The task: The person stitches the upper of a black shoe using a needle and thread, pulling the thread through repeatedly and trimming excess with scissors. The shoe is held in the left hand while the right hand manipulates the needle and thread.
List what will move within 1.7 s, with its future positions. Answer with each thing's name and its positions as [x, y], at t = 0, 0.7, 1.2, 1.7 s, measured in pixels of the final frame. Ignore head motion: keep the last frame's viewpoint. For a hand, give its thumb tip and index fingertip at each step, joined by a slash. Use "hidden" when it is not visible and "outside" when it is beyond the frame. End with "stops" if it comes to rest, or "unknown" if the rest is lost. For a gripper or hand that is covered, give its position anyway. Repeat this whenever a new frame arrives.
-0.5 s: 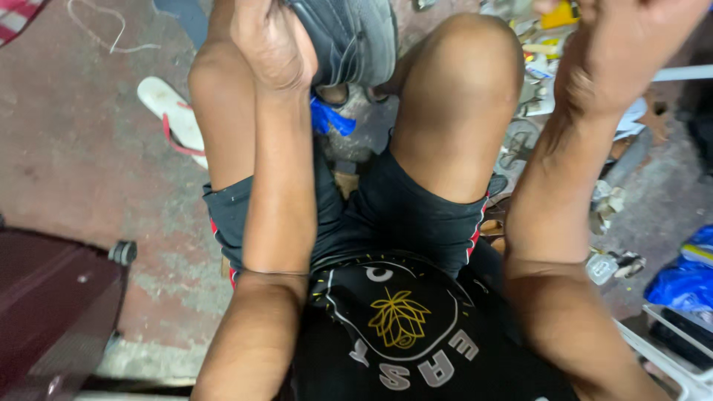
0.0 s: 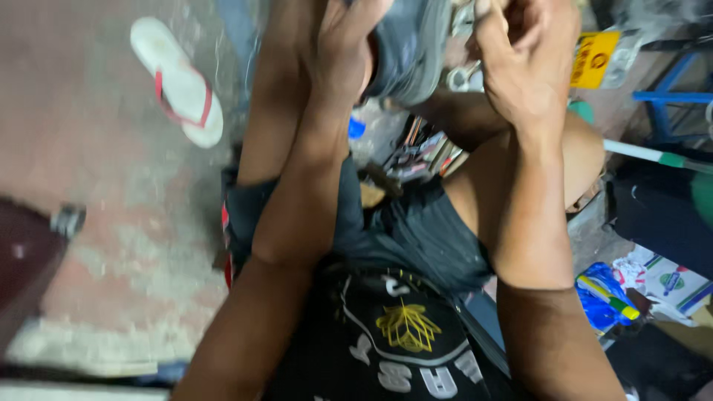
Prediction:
black shoe: hidden hidden [404, 47] [425, 57]
right hand: [481, 5]/[478, 16] outside/[542, 26] [516, 17]/[524, 18] outside/[510, 23]

